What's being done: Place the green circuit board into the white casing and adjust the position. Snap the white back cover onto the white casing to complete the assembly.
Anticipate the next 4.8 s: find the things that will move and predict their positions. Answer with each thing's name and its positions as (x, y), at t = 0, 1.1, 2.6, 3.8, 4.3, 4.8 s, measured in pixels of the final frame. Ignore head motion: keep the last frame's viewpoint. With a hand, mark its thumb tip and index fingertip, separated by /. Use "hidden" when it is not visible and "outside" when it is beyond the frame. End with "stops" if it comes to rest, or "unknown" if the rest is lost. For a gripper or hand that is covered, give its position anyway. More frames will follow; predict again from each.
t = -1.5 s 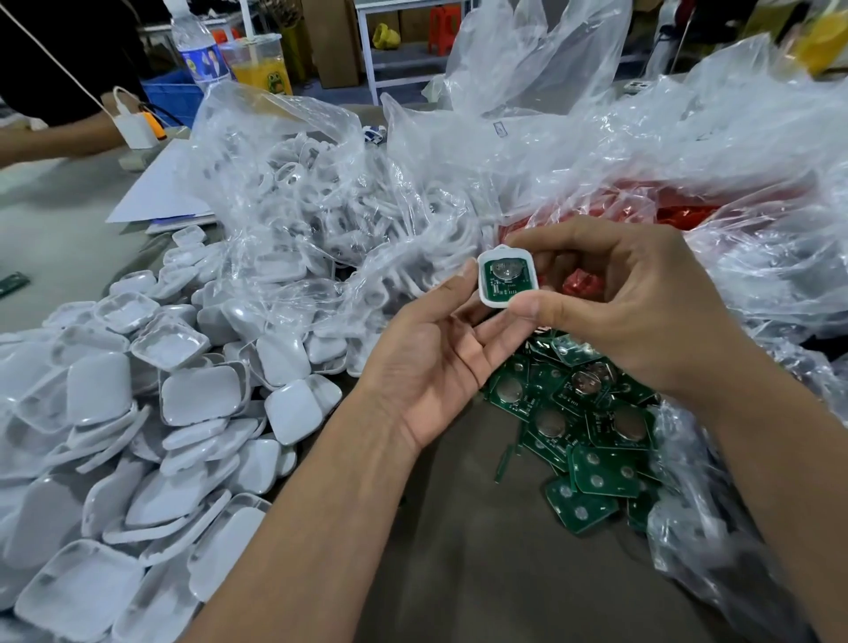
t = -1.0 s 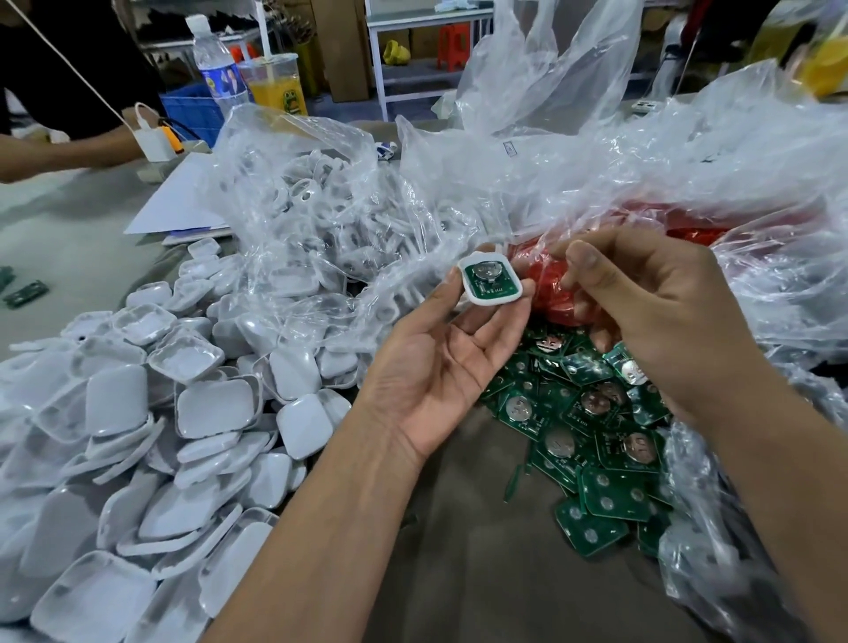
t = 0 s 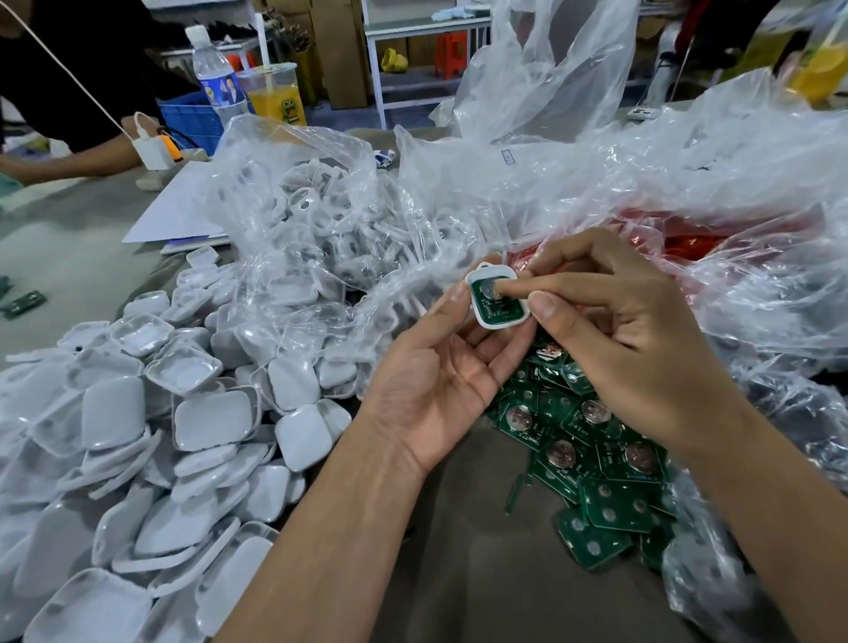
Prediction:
white plastic casing: (497, 296) (500, 306) (484, 294) (481, 287) (227, 251) (426, 249)
green circuit board: (497, 300) (500, 308) (484, 298) (482, 290) (227, 253) (426, 249)
left hand: (478, 292)/(502, 274) (482, 299)/(514, 286) (464, 292)/(492, 257) (458, 280)/(488, 268) (201, 247)/(245, 231) (406, 249)/(430, 227)
right hand: (532, 302)/(502, 281) (529, 307)/(505, 290) (550, 281)/(522, 269) (534, 285)/(505, 249) (275, 473)/(272, 439) (542, 277)/(531, 256)

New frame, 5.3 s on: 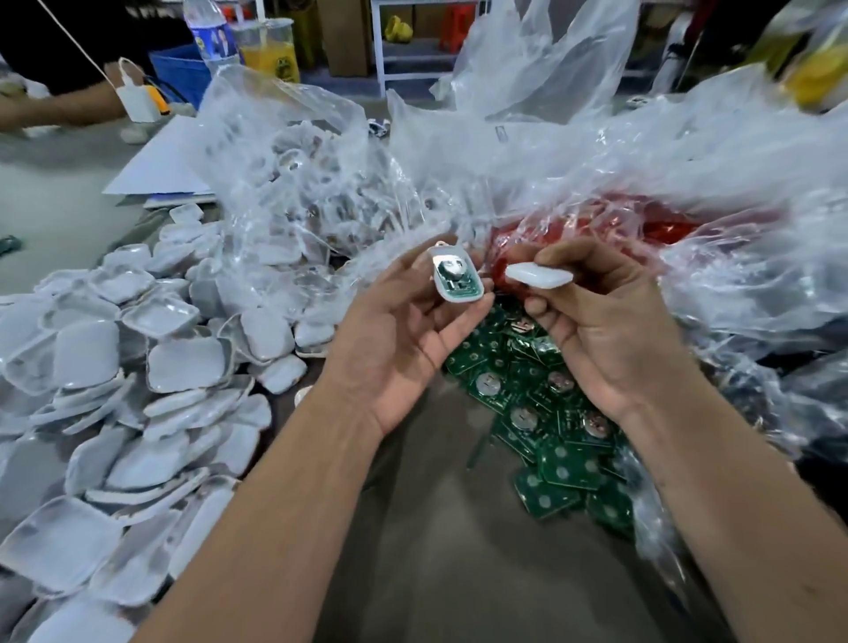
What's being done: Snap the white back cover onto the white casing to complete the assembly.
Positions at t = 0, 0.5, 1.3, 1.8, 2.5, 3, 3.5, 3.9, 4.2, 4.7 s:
white plastic casing: (456, 273) (477, 271) (480, 264) (491, 295) (506, 288) (502, 290) (508, 288) (501, 289) stops
green circuit board: (456, 276) (480, 272) (484, 261) (494, 290) hidden hidden hidden hidden hidden hidden
white back cover: (538, 274) (551, 258) (548, 263) (519, 266) (508, 279) (503, 283) (508, 282) (501, 283) stops
left hand: (437, 272)/(455, 251) (465, 284)/(472, 239) (475, 281)/(471, 233) (507, 314)/(478, 252) (515, 318)/(473, 266) (518, 320)/(471, 267) (490, 277)/(486, 279) (483, 287)/(482, 283) (485, 292)/(484, 285) (490, 294)/(491, 285)
right hand: (532, 278)/(543, 259) (545, 264)/(557, 245) (550, 266)/(556, 242) (525, 264)/(527, 237) (516, 271)/(516, 242) (513, 276)/(509, 259) (505, 279)/(514, 248) (505, 280)/(513, 252) (516, 273)/(517, 265) (514, 279)/(514, 271)

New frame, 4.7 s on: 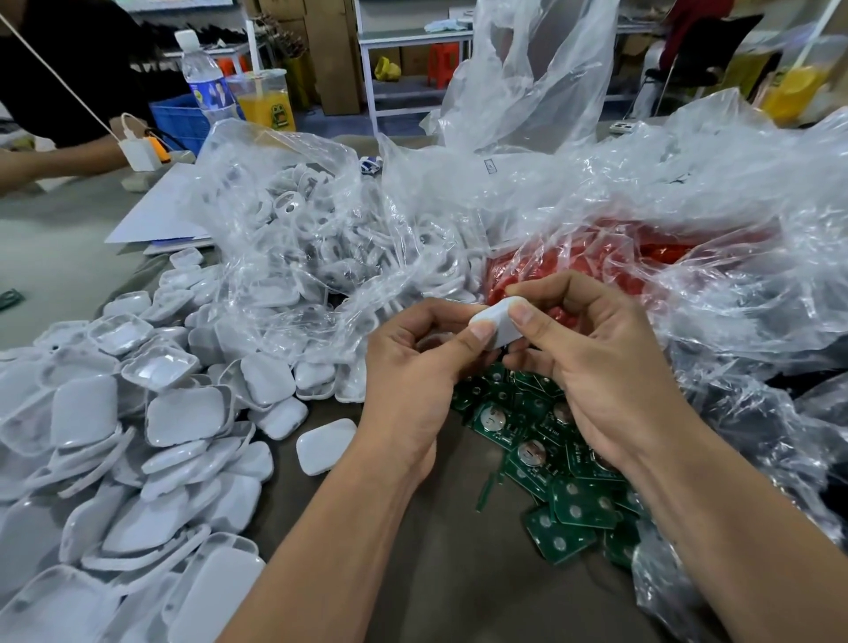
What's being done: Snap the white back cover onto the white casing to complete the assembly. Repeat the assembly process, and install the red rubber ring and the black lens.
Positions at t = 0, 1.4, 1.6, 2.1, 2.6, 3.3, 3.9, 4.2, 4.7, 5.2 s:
white plastic casing: (501, 326) (491, 335) (491, 335) (489, 338) (500, 321) (499, 338) (578, 97) (513, 76) hidden hidden
translucent plastic bag with handles: (522, 126) hidden hidden hidden hidden hidden (566, 67) (533, 98) (562, 123) (559, 105)
left hand: (489, 328)/(489, 320) (492, 338)/(486, 332) (493, 339)/(484, 333) (488, 347)/(478, 338) (467, 300)/(472, 320) (475, 299)/(483, 323) (501, 99)/(538, 10) (476, 165)/(472, 167) (407, 92)/(424, 61) (423, 131)/(401, 69)
right hand: (512, 312)/(511, 305) (509, 323)/(494, 304) (509, 325)/(496, 306) (505, 329)/(495, 310) (524, 305)/(501, 329) (510, 318)/(494, 335) (589, 83)/(581, 78) (515, 47)/(515, 50) (585, 139)/(574, 143) (606, 110)/(597, 89)

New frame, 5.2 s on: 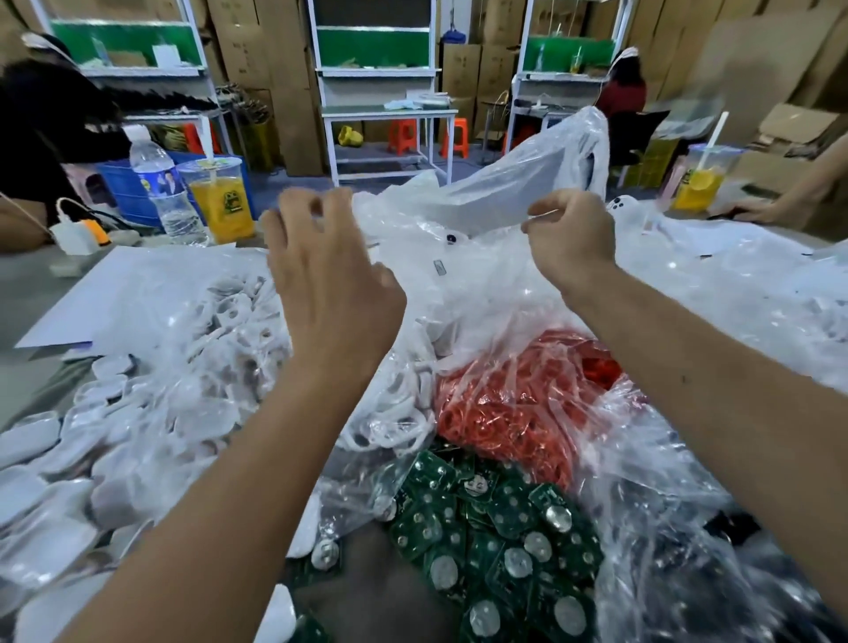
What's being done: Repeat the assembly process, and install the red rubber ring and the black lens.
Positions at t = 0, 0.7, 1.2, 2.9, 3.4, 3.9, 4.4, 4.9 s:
white plastic casing: hidden hidden hidden (454, 452) (681, 454) (655, 458) (566, 450) (488, 467)
translucent plastic bag with handles: (501, 223) (482, 245) stops
left hand: (368, 261)/(345, 206) (225, 429)/(211, 386) (231, 370)/(218, 336) (420, 431)/(442, 454) (679, 444)/(682, 447) (646, 457)/(651, 455) (543, 437)/(545, 432) (461, 469)/(465, 442)
right hand: (543, 231)/(534, 211) (340, 445)/(292, 394) (325, 375)/(311, 362) (468, 412)/(476, 424) (799, 574)/(818, 562) (837, 515)/outside (606, 380)/(595, 384) (525, 382)/(513, 414)

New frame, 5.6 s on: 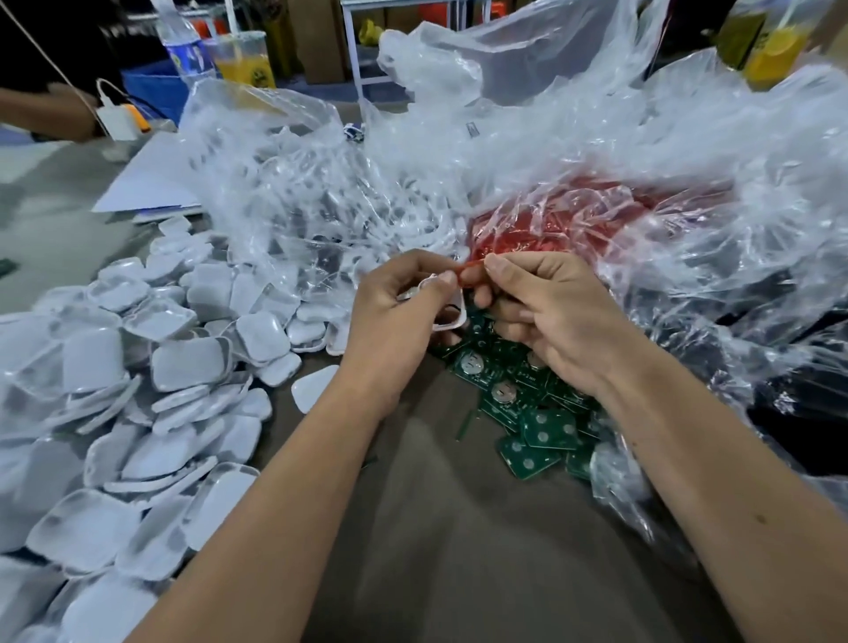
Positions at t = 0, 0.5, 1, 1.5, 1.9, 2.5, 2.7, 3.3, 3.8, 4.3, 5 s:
white plastic casing: (443, 305) (432, 293) (430, 294) (432, 298) (436, 304) (435, 308) (434, 307) (442, 319) (446, 314) (417, 295) (446, 299)
red rubber ring: (470, 269) (461, 268) (463, 273) (463, 272) (464, 277) (463, 278) (463, 280) (461, 274) (508, 257) (486, 273) (486, 274)
left hand: (450, 279)/(463, 277) (460, 275)/(453, 265) (456, 279)/(454, 272) (461, 282)/(458, 282) (463, 297)/(466, 290) (461, 294)/(463, 297) (456, 294)/(463, 300) (461, 300)/(477, 294) (473, 291)/(479, 281) (399, 257)/(436, 272) (438, 272)/(446, 277)
right hand: (490, 271)/(466, 287) (483, 277)/(469, 269) (480, 277)/(468, 269) (483, 270)/(472, 272) (482, 269)/(471, 274) (485, 272)/(475, 277) (484, 275)/(475, 280) (465, 293)/(449, 256) (525, 237)/(517, 249) (494, 260)/(480, 262) (492, 260)/(489, 263)

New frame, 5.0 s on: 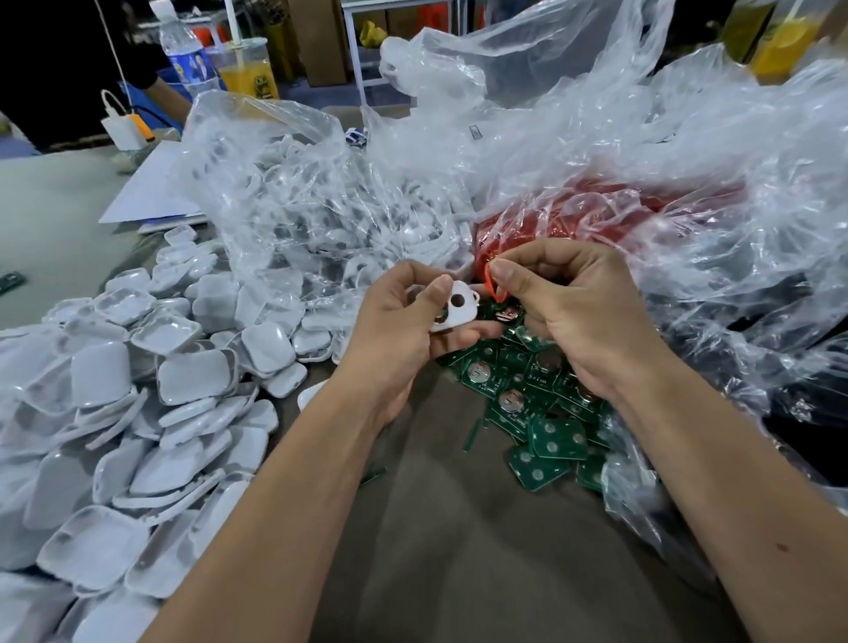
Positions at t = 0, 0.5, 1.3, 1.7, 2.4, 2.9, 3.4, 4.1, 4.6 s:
white plastic casing: (453, 306) (471, 300) (471, 296) (478, 315) (493, 297) (494, 290) (492, 291) (492, 293) (485, 291)
red rubber ring: (493, 281) (474, 299) (473, 298) (477, 311) (491, 281) (493, 275) (488, 276) stops
black lens: hidden (539, 294) (543, 293) (547, 299) (565, 280) (567, 274) (560, 280) (557, 284) (557, 287)
left hand: (444, 279)/(453, 284) (450, 277)/(481, 282) (488, 315)/(495, 271) (494, 328)/(505, 286) (488, 290)/(486, 292) (480, 278)/(490, 284) (465, 277)/(490, 282) (462, 282)/(482, 280) (469, 282)/(480, 280)
right hand: (500, 267)/(496, 270) (472, 288)/(480, 291) (475, 285)/(485, 284) (477, 302)/(492, 307) (503, 263)/(510, 278) (505, 253)/(509, 266) (497, 255)/(502, 268) (498, 259)/(503, 272) (488, 273)/(502, 272)

